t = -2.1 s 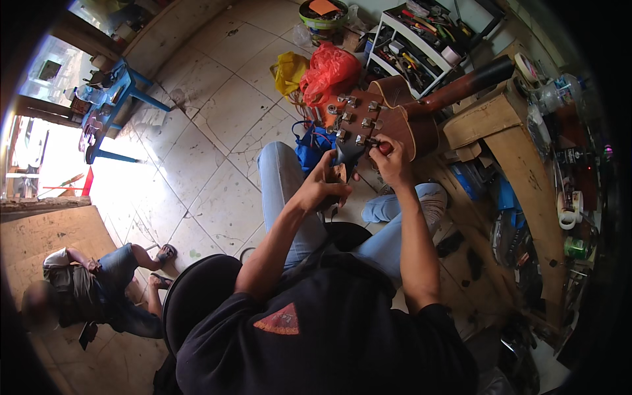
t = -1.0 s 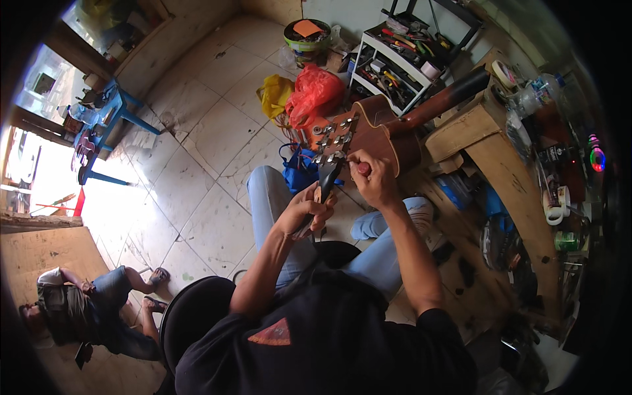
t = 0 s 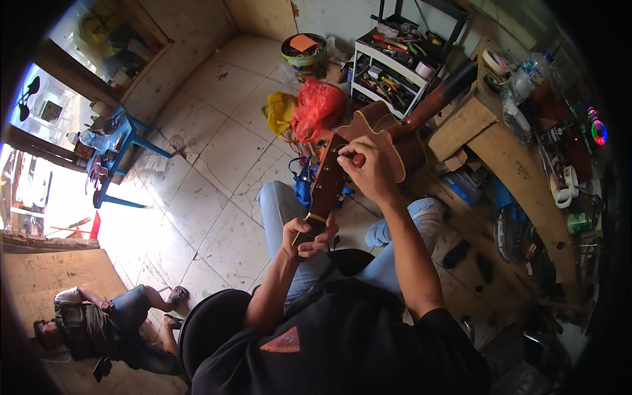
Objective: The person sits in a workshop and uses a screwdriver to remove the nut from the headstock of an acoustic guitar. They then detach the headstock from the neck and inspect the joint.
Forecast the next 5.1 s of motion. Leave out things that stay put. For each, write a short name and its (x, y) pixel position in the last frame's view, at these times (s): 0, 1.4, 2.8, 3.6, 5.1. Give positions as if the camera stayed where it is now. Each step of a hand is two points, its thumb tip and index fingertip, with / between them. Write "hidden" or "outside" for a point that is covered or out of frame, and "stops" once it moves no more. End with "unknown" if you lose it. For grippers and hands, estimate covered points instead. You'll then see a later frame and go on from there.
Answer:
broken guitar headstock with tuners: (327, 183) (325, 172) (340, 175) (276, 165) (306, 177)
red-handled screwdriver: (357, 160) (377, 159) (391, 145) (406, 154) (366, 162)
left hand: (303, 228)/(328, 224) (324, 226)/(329, 221) (334, 230)/(337, 226) (270, 195)/(286, 193) (282, 218)/(306, 215)
right hand: (343, 157)/(346, 151) (362, 166)/(362, 170) (370, 138)/(367, 133) (390, 150)/(392, 148) (344, 172)/(345, 173)

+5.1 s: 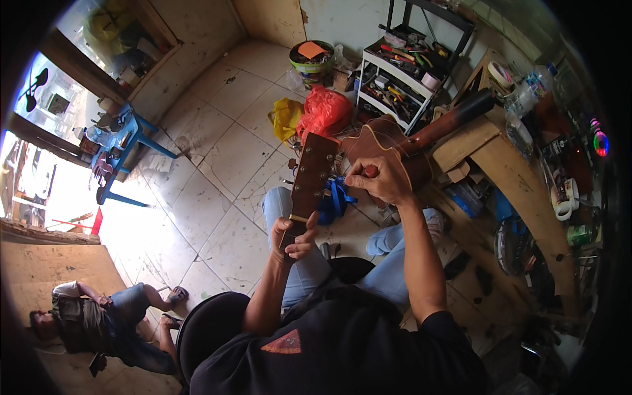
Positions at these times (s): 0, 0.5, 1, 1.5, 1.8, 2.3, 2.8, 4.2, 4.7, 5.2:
broken guitar headstock with tuners: (310, 185) (321, 182) (321, 182) (310, 180) (316, 179) (315, 178) (317, 181) (334, 175) (330, 178) (324, 177)
red-handled screwdriver: (370, 172) (360, 169) (369, 170) (392, 165) (352, 183) (353, 205) (360, 170) (385, 185) (380, 184) (358, 181)
left hand: (285, 224)/(309, 222) (308, 231)/(320, 227) (307, 228)/(321, 227) (296, 222)/(313, 223) (305, 224)/(319, 223) (313, 227)/(321, 223) (315, 230)/(321, 225) (323, 215)/(330, 218) (318, 219)/(326, 221) (311, 220)/(321, 222)
right hand: (348, 181)/(349, 182) (345, 170)/(346, 168) (357, 166)/(358, 166) (383, 151)/(383, 147) (335, 181)/(341, 181) (323, 188)/(322, 188) (348, 165)/(350, 170) (374, 176)/(380, 175) (374, 174)/(376, 157) (351, 171)/(351, 150)

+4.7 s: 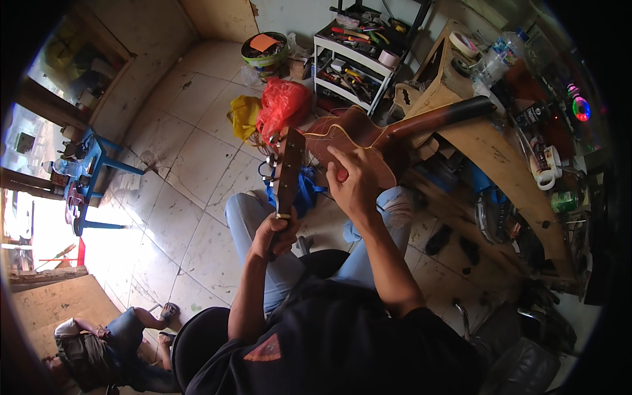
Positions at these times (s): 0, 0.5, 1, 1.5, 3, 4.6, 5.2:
broken guitar headstock with tuners: (288, 176) (282, 176) (275, 177) (287, 178) (274, 177) (312, 174) (390, 253)
red-handled screwdriver: (342, 175) (317, 176) (315, 179) (318, 166) (306, 185) (401, 191) (411, 240)
left hand: (282, 221)/(291, 220) (274, 223)/(286, 223) (265, 225)/(280, 225) (280, 226)/(290, 226) (272, 216)/(284, 217) (314, 224)/(296, 220) (373, 271)/(364, 270)
right hand: (334, 166)/(333, 148) (308, 166)/(305, 144) (297, 177)/(303, 177) (307, 165)/(313, 164) (297, 184)/(298, 181) (436, 158)/(434, 145) (422, 229)/(423, 224)

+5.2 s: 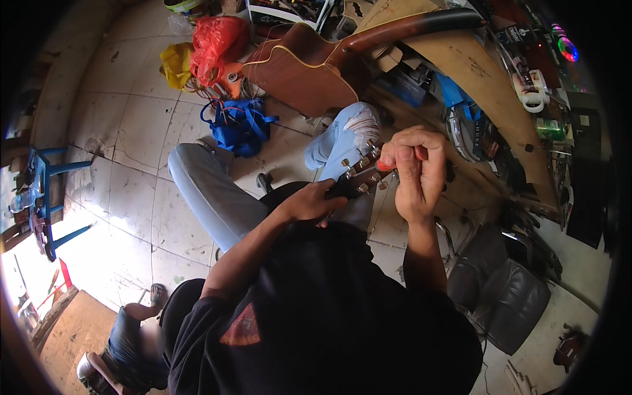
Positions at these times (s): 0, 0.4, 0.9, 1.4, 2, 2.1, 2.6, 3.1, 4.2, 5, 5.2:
broken guitar headstock with tuners: (361, 178) (356, 181) (355, 181) (352, 179) (366, 175) (366, 174) (367, 175) (368, 175) (369, 174) (343, 166) (314, 143)
red-handled screwdriver: (389, 163) (367, 165) (363, 162) (360, 177) (372, 187) (372, 186) (379, 191) (390, 198) (398, 185) (431, 156) (459, 148)
left hand: (345, 202)/(334, 201) (345, 198)/(336, 200) (347, 200)/(338, 199) (347, 200)/(339, 198) (350, 202)/(337, 191) (350, 202)/(337, 191) (352, 202)/(338, 194) (355, 205)/(339, 196) (355, 205)/(342, 193) (328, 204)/(335, 200) (300, 190)/(321, 190)
right hand: (401, 149)/(402, 141) (369, 153)/(372, 146) (366, 147)/(367, 142) (349, 179)/(364, 169) (385, 200)/(378, 188) (387, 198)/(381, 187) (384, 201)/(394, 192) (391, 198)/(413, 207) (412, 199)/(411, 179) (449, 174)/(453, 154) (479, 167)/(475, 149)

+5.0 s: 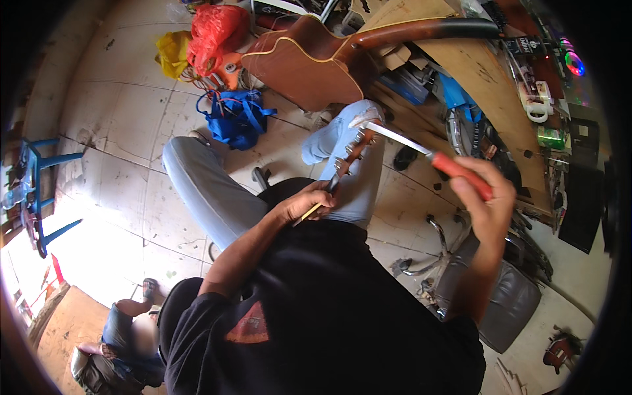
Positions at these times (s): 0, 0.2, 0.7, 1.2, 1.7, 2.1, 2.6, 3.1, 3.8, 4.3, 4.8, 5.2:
broken guitar headstock with tuners: (346, 164) (319, 140) (259, 130) (239, 129) (226, 129) (216, 133) (212, 138) (207, 135) (205, 125) (213, 119) (234, 103) (243, 105)
red-handled screwdriver: (439, 161) (467, 154) (438, 184) (340, 169) (338, 163) (328, 170) (322, 170) (319, 171) (315, 170) (315, 128) (280, 140) (312, 114)
left hand: (329, 203)/(335, 198) (303, 188)/(324, 189) (281, 190)/(295, 164) (288, 176)/(290, 146) (293, 149)/(280, 126) (290, 141)/(276, 124) (279, 128)/(266, 123) (276, 123)/(260, 121) (273, 120)/(256, 121) (271, 134)/(262, 120) (279, 154)/(284, 143) (263, 143)/(284, 134)
right hand: (458, 180)/(461, 160) (487, 175)/(483, 156) (444, 157)/(438, 153) (323, 176)/(330, 171) (321, 151)/(313, 154) (314, 139)/(308, 143) (308, 128)/(298, 136) (303, 127)/(298, 137) (296, 135)/(285, 142) (295, 130)/(295, 128) (273, 141)/(268, 131) (293, 113)/(292, 112)

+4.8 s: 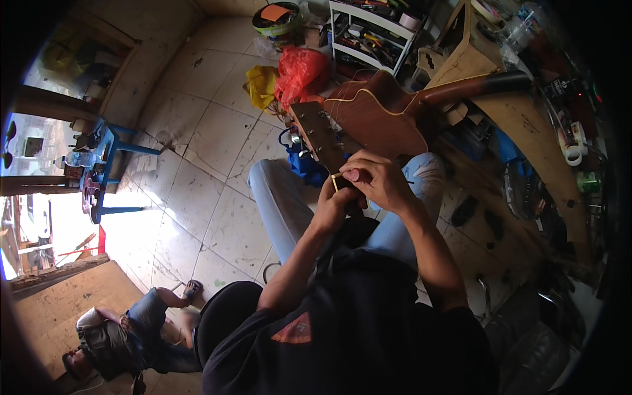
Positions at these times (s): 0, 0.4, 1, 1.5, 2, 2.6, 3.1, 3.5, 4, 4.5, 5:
broken guitar headstock with tuners: (321, 140) (329, 143) (284, 126) (270, 138) (279, 165) (287, 172) (295, 182) (311, 184) (334, 207) (374, 212) (381, 220)
red-handled screwdriver: (355, 177) (384, 159) (371, 217) (363, 161) (370, 139) (379, 133) (393, 140) (419, 136) (402, 146) (431, 217) (439, 193)
left hand: (353, 190)/(358, 181) (342, 177)/(359, 173) (313, 164)/(324, 140) (322, 153)/(314, 140) (323, 150)/(318, 132) (330, 155)/(325, 130) (337, 168)/(325, 134) (320, 167)/(329, 153) (349, 185)/(364, 176) (381, 203)/(387, 183) (391, 211)/(387, 204)
right hand: (350, 177)/(347, 168) (368, 155)/(367, 155) (377, 212)/(366, 215) (344, 171)/(348, 147) (357, 138)/(356, 132) (366, 130)/(363, 121) (378, 138)/(377, 131) (394, 136)/(395, 128) (394, 149)/(395, 134) (437, 212)/(427, 200) (432, 188)/(430, 190)

